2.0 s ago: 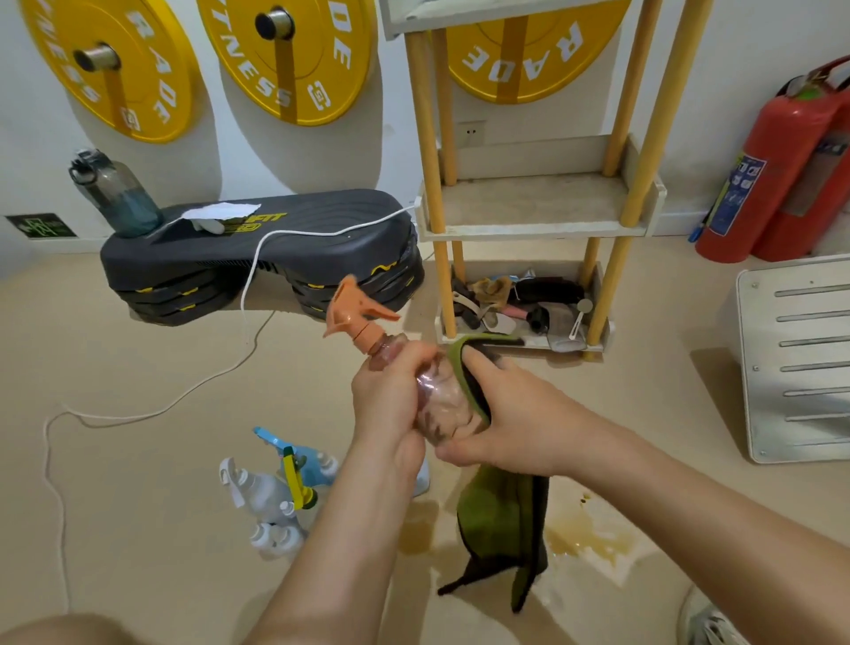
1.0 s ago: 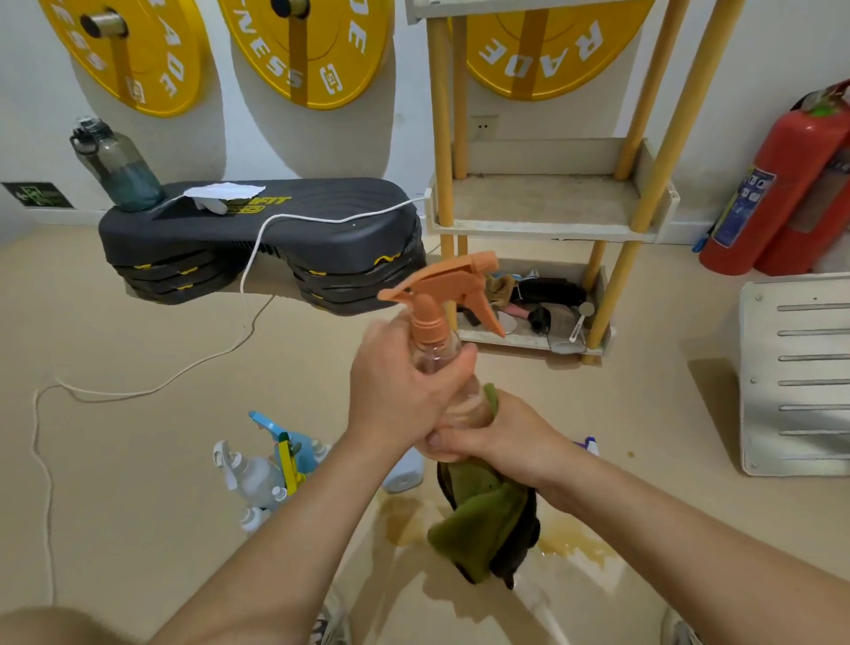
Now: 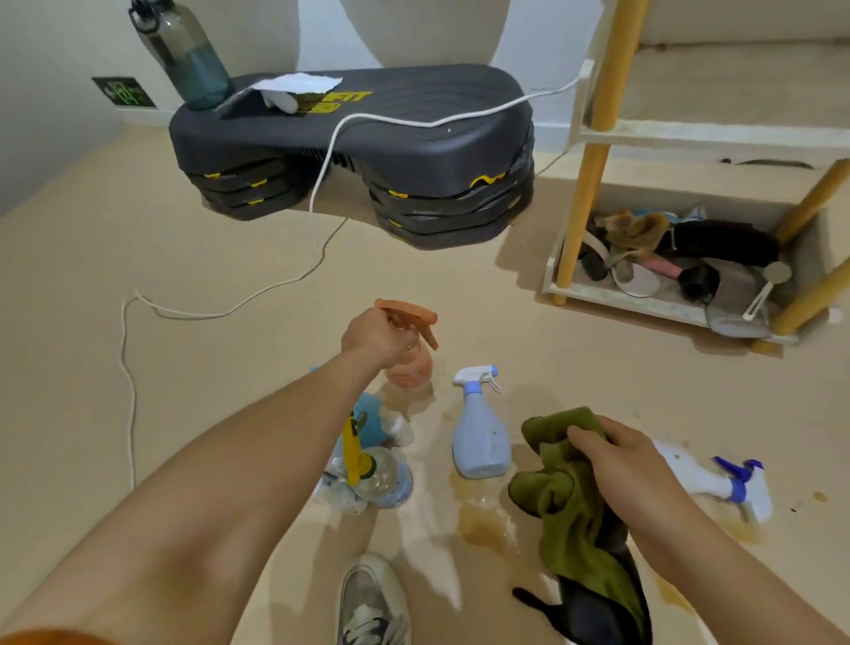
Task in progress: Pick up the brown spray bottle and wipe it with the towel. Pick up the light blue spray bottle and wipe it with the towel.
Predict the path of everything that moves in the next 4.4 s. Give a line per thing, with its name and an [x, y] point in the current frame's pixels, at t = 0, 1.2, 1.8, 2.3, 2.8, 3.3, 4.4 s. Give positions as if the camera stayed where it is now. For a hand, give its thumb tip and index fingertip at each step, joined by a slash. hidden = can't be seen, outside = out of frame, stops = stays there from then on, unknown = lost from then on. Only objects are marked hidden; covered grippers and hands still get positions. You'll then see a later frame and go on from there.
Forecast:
brown translucent spray bottle: [409, 356] [395, 381] stops
green and dark gray towel: [578, 525] [591, 517] [607, 510] [684, 573] outside [801, 590] outside
light blue spray bottle: [479, 431] [485, 420] [538, 405] [687, 344] outside hidden outside
left hand: [414, 332]/[418, 330] [499, 443]/[464, 427] [561, 422]/[551, 448] [715, 399]/[641, 387] outside [779, 227]/[827, 282] outside
right hand: [574, 436]/[551, 444] [618, 490]/[583, 423] [594, 448]/[577, 404] [744, 318]/[683, 312] outside unknown

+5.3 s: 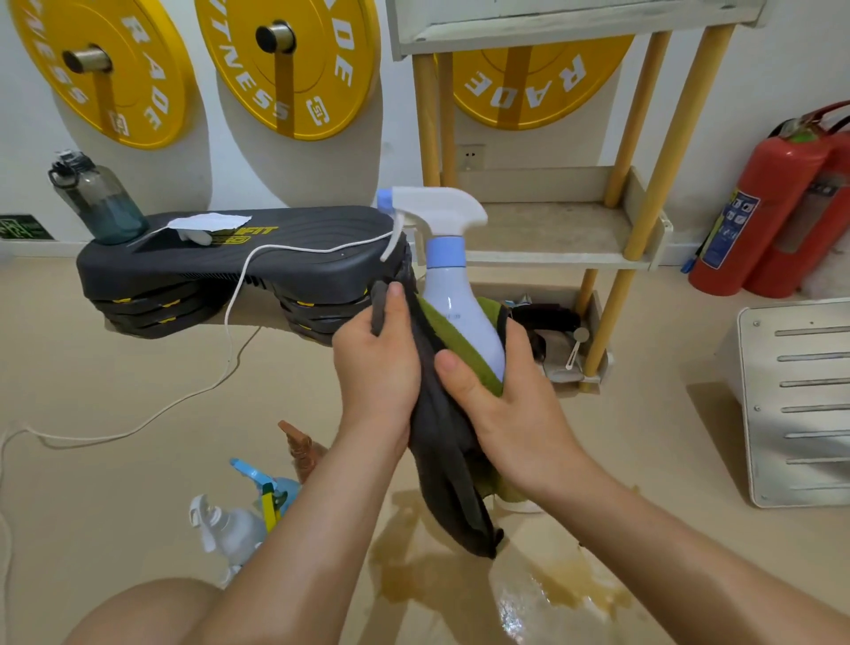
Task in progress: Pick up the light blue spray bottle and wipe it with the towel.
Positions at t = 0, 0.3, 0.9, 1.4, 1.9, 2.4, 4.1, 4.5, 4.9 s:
green and dark gray towel: [449, 426] [484, 425] [501, 427] [452, 462] [492, 426] [482, 502] [512, 544] [468, 415] [468, 486]
light blue spray bottle: [458, 313] [441, 283] [497, 289] [563, 311] [533, 368] [518, 337] [515, 363] [569, 329] [510, 380]
left hand: [388, 281]/[414, 327] [486, 328]/[466, 313] [531, 357]/[499, 334] [417, 324]/[408, 369] [502, 385]/[529, 317] [427, 320]/[472, 311] [474, 395]/[537, 410] [432, 295]/[454, 297] [440, 293]/[477, 307]
right hand: [432, 350]/[456, 327] [533, 307]/[506, 329] [490, 274]/[474, 327] [567, 220]/[558, 269] [507, 266]/[507, 306] [585, 244]/[551, 286] [556, 265]/[534, 285] [632, 253]/[615, 269] [552, 323]/[534, 332]

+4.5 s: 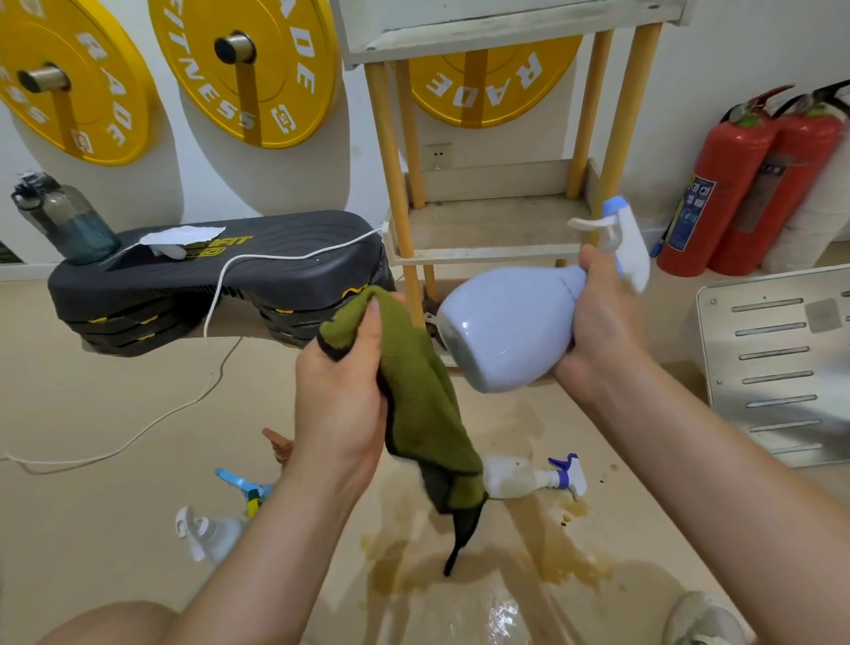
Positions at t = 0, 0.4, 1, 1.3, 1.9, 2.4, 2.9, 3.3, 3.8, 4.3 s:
green and dark gray towel: [422, 406] [426, 471] [426, 484] [444, 516] [436, 519] [413, 475] [406, 475] [410, 462] [345, 444] [375, 439]
light blue spray bottle: [521, 319] [469, 371] [479, 370] [484, 391] [445, 431] [453, 372] [441, 386] [438, 380] [473, 373] [456, 385]
left hand: [381, 296]/[403, 296] [391, 293]/[426, 305] [424, 316]/[452, 315] [456, 324]/[465, 322] [431, 325]/[443, 339] [382, 336]/[397, 342] [423, 306]/[408, 284] [396, 292]/[378, 268] [322, 284]/[338, 278] [387, 322]/[342, 305]
right hand: [571, 244]/[558, 260] [505, 315]/[489, 324] [494, 281]/[478, 313] [480, 283]/[468, 325] [407, 349]/[430, 291] [441, 448]/[473, 314] [467, 460]/[465, 343] [481, 454]/[473, 337] [536, 440]/[492, 334] [516, 446]/[473, 348]

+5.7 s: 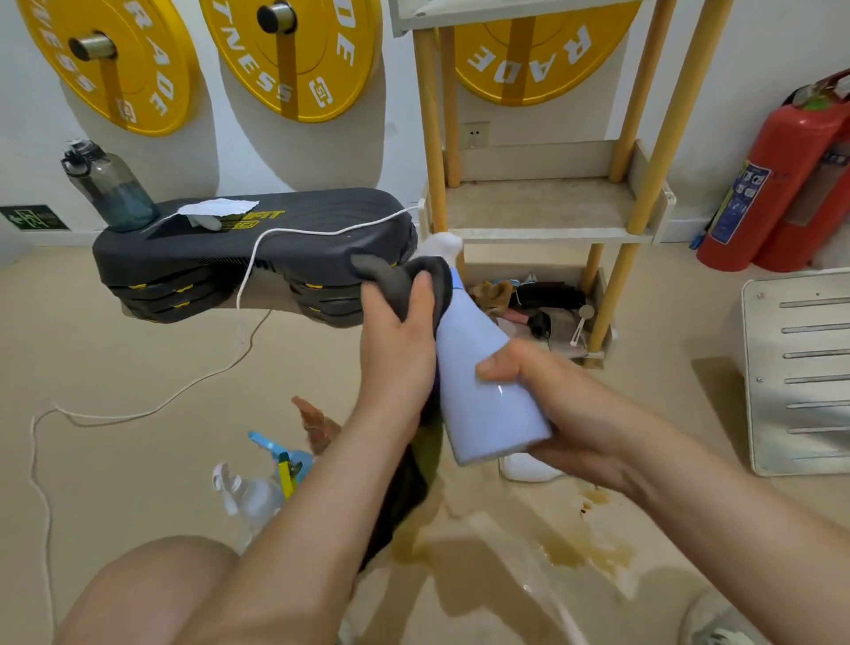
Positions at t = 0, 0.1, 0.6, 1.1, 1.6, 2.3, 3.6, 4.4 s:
green and dark gray towel: [412, 465] [422, 476] [498, 456] [469, 443] [493, 463] [518, 514] [467, 494] [472, 504]
light blue spray bottle: [478, 372] [479, 350] [520, 295] [541, 273] [623, 516] [614, 506] [524, 460] [525, 482]
left hand: [416, 267]/[401, 266] [433, 299]/[436, 309] [428, 302]/[431, 295] [477, 321]/[481, 323] [483, 372]/[496, 370] [510, 477]/[528, 486] [452, 366]/[452, 396] [479, 352]/[503, 390]
right hand: [479, 384]/[450, 364] [478, 363]/[453, 339] [513, 296]/[500, 275] [481, 359]/[477, 325] [577, 434]/[556, 426] [580, 538]/[630, 492] [556, 381]/[504, 405] [511, 415]/[486, 404]

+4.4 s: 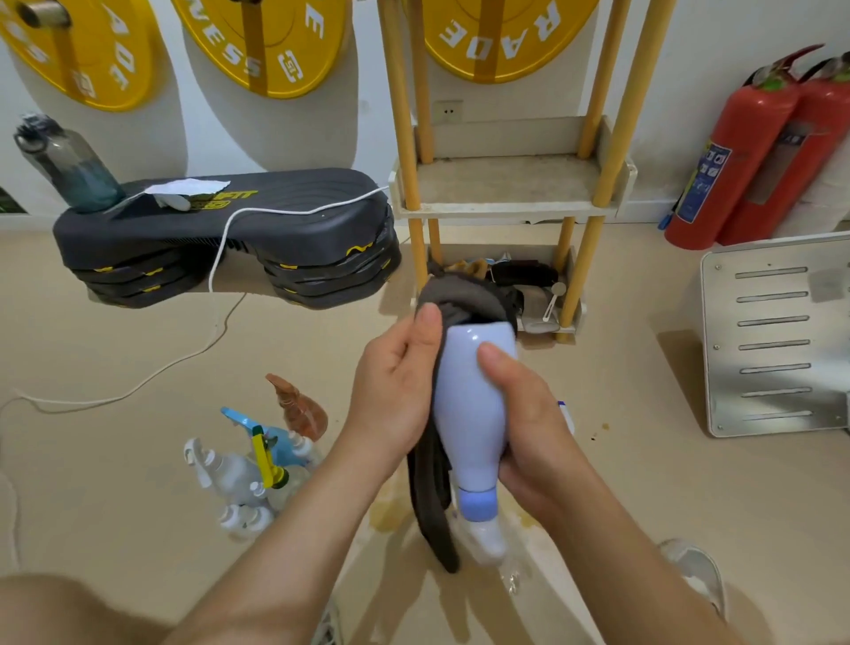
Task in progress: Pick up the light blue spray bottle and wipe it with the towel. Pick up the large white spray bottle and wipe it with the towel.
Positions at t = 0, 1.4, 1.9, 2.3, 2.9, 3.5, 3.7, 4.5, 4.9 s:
green and dark gray towel: [430, 446] [384, 444] [381, 431] [392, 441] [408, 493] [393, 468] [398, 468] [463, 451] [527, 459]
light blue spray bottle: [473, 412] [476, 383] [472, 357] [432, 386] [418, 381] [370, 376] [355, 380] stops
white spray bottle with dark blue trigger: [564, 416] [564, 416] [564, 416] [564, 416] [564, 416] [564, 416] [564, 416] [564, 416] [513, 367]
left hand: [436, 301]/[461, 340] [345, 301]/[381, 323] [351, 329]/[354, 314] [366, 318]/[365, 314] [450, 408]/[422, 396] [383, 408]/[377, 404] [392, 436]/[381, 417] [439, 404]/[444, 410] [507, 439]/[467, 401]
right hand: [464, 357]/[446, 355] [506, 401]/[498, 339] [488, 362]/[492, 354] [419, 411]/[430, 365] [424, 389]/[427, 369] [365, 387]/[379, 367] [354, 389]/[365, 375] [488, 413]/[474, 420] [584, 439]/[568, 426]

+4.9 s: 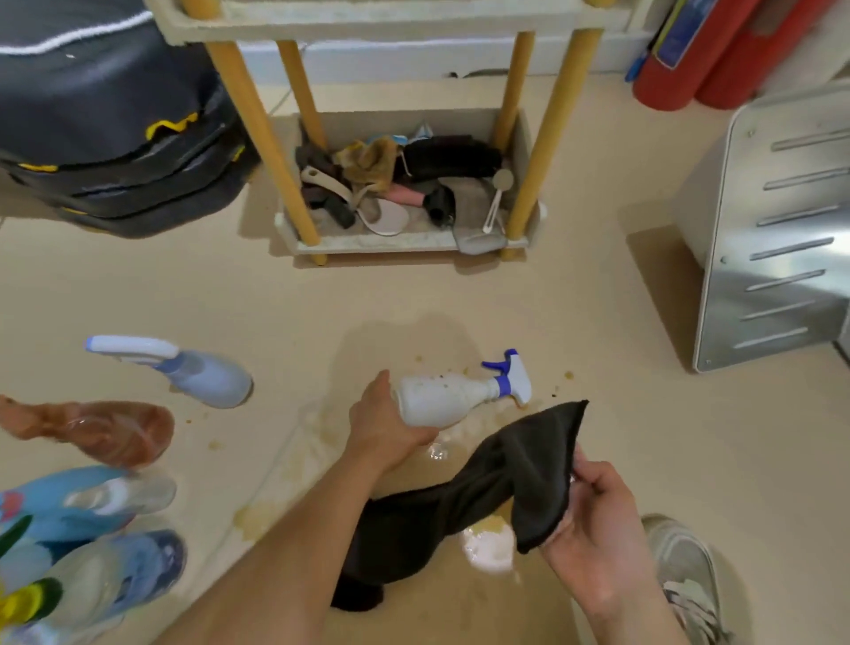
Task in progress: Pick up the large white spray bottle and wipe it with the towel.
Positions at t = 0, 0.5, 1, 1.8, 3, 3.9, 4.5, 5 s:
green and dark gray towel: [478, 492] [434, 493] [527, 396] hidden hidden hidden hidden hidden
white spray bottle with dark blue trigger: [449, 396] [454, 381] [463, 441] hidden hidden hidden hidden hidden
left hand: [444, 430]/[384, 371] [463, 413]/[425, 392] [489, 546]/[384, 461] unknown
right hand: [567, 453]/[538, 426] [471, 411]/[468, 380] [502, 335]/[497, 335] unknown

